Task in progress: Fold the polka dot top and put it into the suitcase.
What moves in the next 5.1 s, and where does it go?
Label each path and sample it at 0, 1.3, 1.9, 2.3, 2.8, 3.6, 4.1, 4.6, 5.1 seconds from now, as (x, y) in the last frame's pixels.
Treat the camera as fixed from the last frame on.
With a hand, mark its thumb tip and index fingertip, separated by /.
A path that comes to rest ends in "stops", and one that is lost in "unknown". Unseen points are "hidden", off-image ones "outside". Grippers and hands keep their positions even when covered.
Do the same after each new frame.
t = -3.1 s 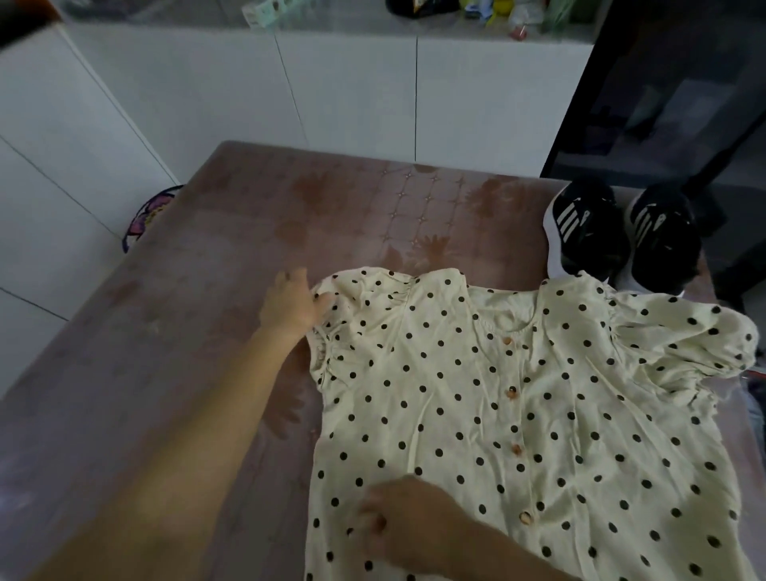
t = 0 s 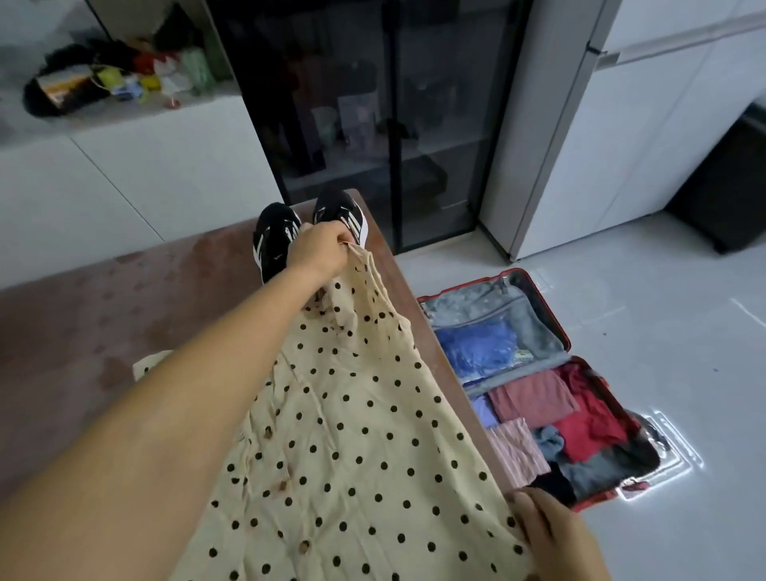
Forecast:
cream polka dot top: (347, 461) (291, 507) (288, 532) (295, 530) (303, 551) (317, 541) (315, 546) (312, 541) (310, 534)
left hand: (338, 240)/(352, 242) (219, 329)/(248, 328) (264, 504)/(266, 439) outside outside (206, 555)/(193, 563) outside/(213, 573) outside/(204, 556) outside
right hand: (493, 511)/(498, 525) outside outside/(387, 577) outside outside (386, 476)/(393, 462) (356, 513)/(367, 485) (370, 494)/(367, 464) outside/(398, 551)

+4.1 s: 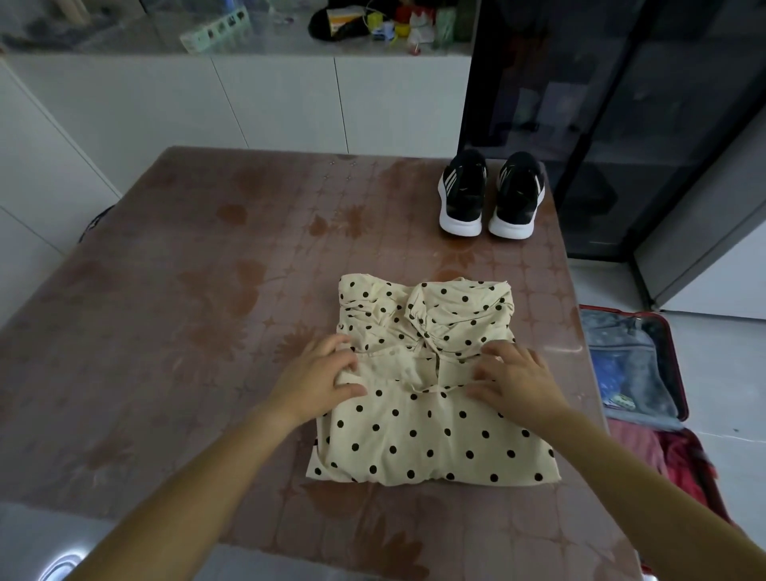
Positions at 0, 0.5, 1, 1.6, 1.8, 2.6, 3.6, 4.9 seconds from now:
cream polka dot top: (429, 389) (429, 382) (429, 379) (442, 425) (441, 398) (435, 401) (513, 461) (661, 504)
left hand: (365, 387)/(357, 367) (362, 373)/(358, 352) (339, 464)/(362, 436) (345, 389)/(340, 389) (353, 338)/(350, 341) (413, 399)/(409, 358) (440, 400)/(420, 410) (603, 470)/(584, 460)
right hand: (467, 384)/(477, 376) (482, 377)/(486, 358) (513, 463)/(489, 426) (521, 398)/(534, 404) (508, 348)/(517, 351) (444, 408)/(456, 370) (587, 459)/(615, 435) (703, 499)/(713, 485)

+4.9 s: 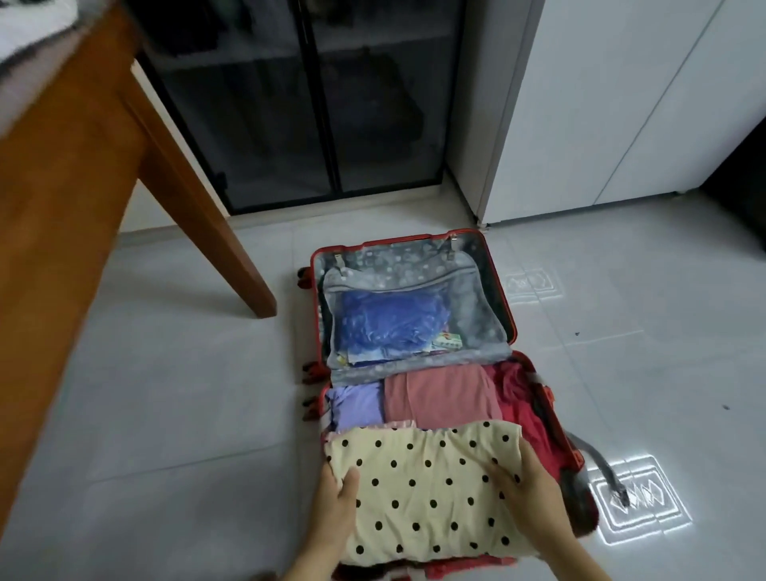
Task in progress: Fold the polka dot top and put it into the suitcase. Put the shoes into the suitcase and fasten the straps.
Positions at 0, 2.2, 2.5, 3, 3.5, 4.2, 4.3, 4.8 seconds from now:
cream polka dot top: (431, 494) (404, 443) stops
black sneaker with white stripes: outside outside outside outside outside outside (320, 124) (435, 424)
black sneaker with white stripes: outside outside outside outside outside (303, 33) (442, 161) (533, 515)
left hand: (357, 466)/(343, 455) (384, 374)/(348, 341) (263, 208)/(224, 157) outside outside (97, 158)/(107, 105) (261, 270)/(283, 236) (392, 533)/(412, 507)
right hand: (488, 461)/(506, 431) (392, 357)/(390, 316) (247, 100)/(318, 128) outside outside (270, 197)/(285, 156) (413, 314)/(420, 272) (476, 539)/(503, 532)

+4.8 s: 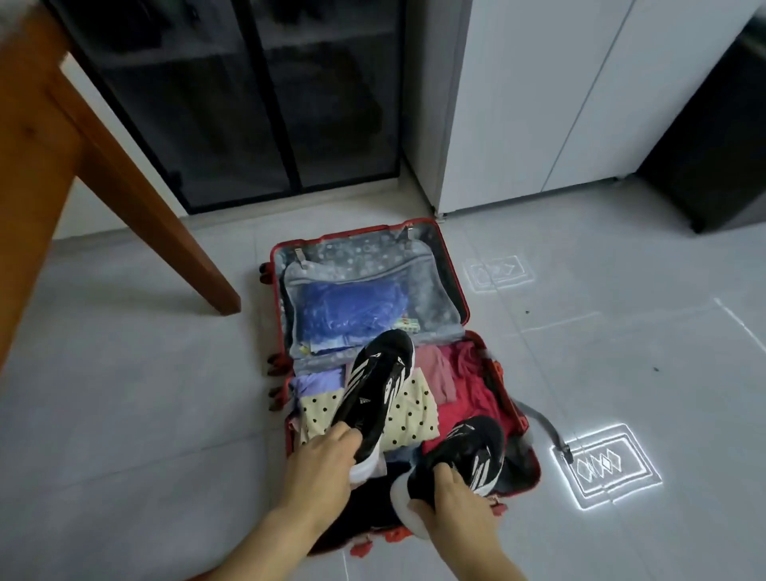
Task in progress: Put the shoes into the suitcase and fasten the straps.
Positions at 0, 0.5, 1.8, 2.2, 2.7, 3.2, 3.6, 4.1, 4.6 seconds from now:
black sneaker with white stripes: (375, 395) (411, 407) (427, 427) (454, 444) (458, 443) (469, 413) (465, 443) (448, 445) (448, 450)
black sneaker with white stripes: (457, 465) (476, 469) (466, 485) (466, 485) (466, 485) (466, 485) (466, 485) (472, 481) (472, 484)
left hand: (336, 494)/(352, 468) (376, 459)/(389, 451) (377, 481)/(394, 468) (409, 459)/(414, 466) (429, 441)/(437, 444) (438, 445)/(438, 418) (437, 449)/(440, 428) (470, 509)/(464, 475) (466, 519)/(458, 470)
right hand: (409, 491)/(433, 482) (420, 465)/(440, 455) (460, 444)/(456, 443) (468, 456)/(465, 410) (446, 437)/(433, 397) (490, 406)/(484, 394) (476, 463)/(463, 414) (467, 451)/(456, 422) (462, 447)/(450, 423)

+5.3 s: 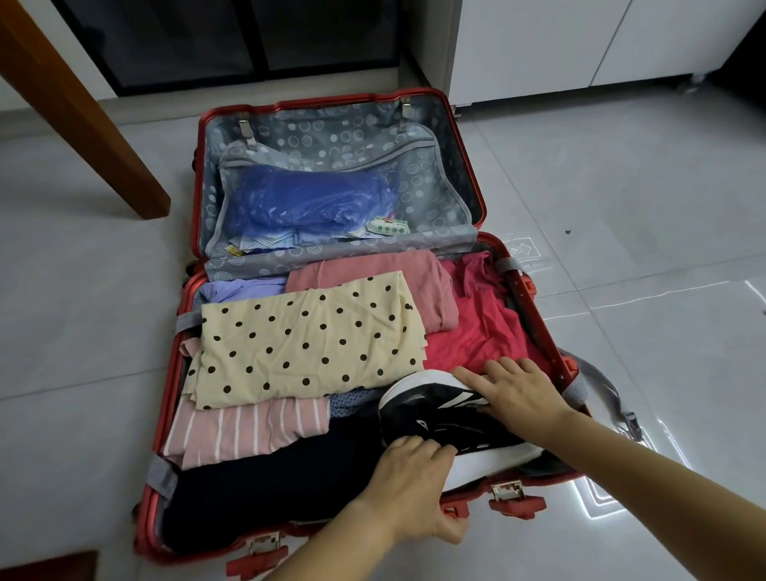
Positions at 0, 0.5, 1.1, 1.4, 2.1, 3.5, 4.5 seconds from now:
black sneaker with white stripes: (445, 405) (460, 407) (462, 410) (458, 418) (454, 399) (450, 417) (458, 416)
black sneaker with white stripes: (476, 459) (480, 456) (462, 460) (462, 460) (474, 454) (460, 457) (460, 457)
left hand: (462, 530)/(445, 475) (458, 472)/(451, 444) (407, 408)/(414, 383) (403, 421)/(409, 399) (417, 443)/(428, 431) (417, 444)/(403, 412) (411, 419)/(404, 387)
right hand: (483, 416)/(460, 365) (506, 409)/(469, 370) (483, 402)/(490, 381) (479, 423)/(474, 395) (477, 399)/(480, 375) (475, 413)/(466, 378) (504, 424)/(476, 382)

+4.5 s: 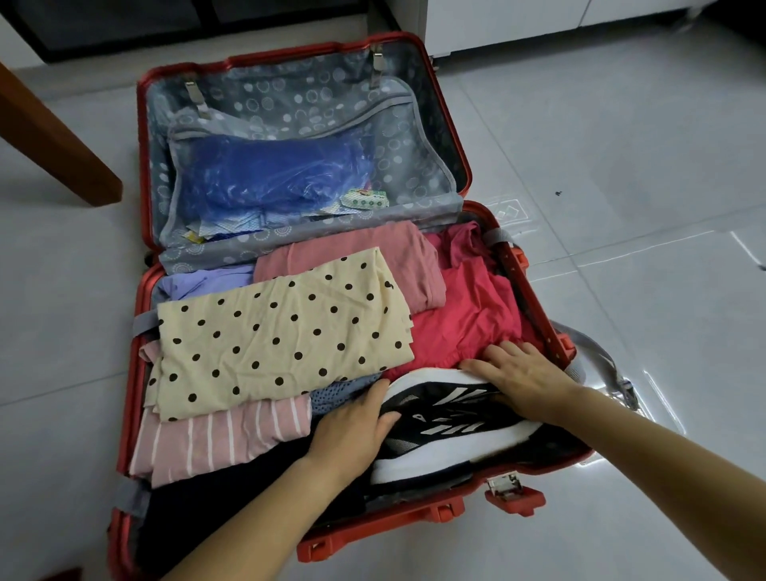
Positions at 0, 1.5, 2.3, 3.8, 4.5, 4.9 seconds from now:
grey strap with pronged buckle: (606, 359) (563, 363) (559, 244) (437, 293) (392, 333) (357, 342)
grey strap with buckle socket: (145, 322) (145, 322) (145, 322) (145, 322) (145, 322) (142, 443)
left hand: (399, 409)/(390, 375) (404, 375)/(391, 304) (413, 317)/(388, 275) (215, 325)/(223, 309) (128, 362)/(154, 370) (150, 402)/(152, 407)
right hand: (497, 405)/(466, 364) (560, 322)/(558, 342) (565, 220)/(560, 215) (345, 315)/(354, 303) (266, 386)/(291, 379) (215, 391)/(230, 389)

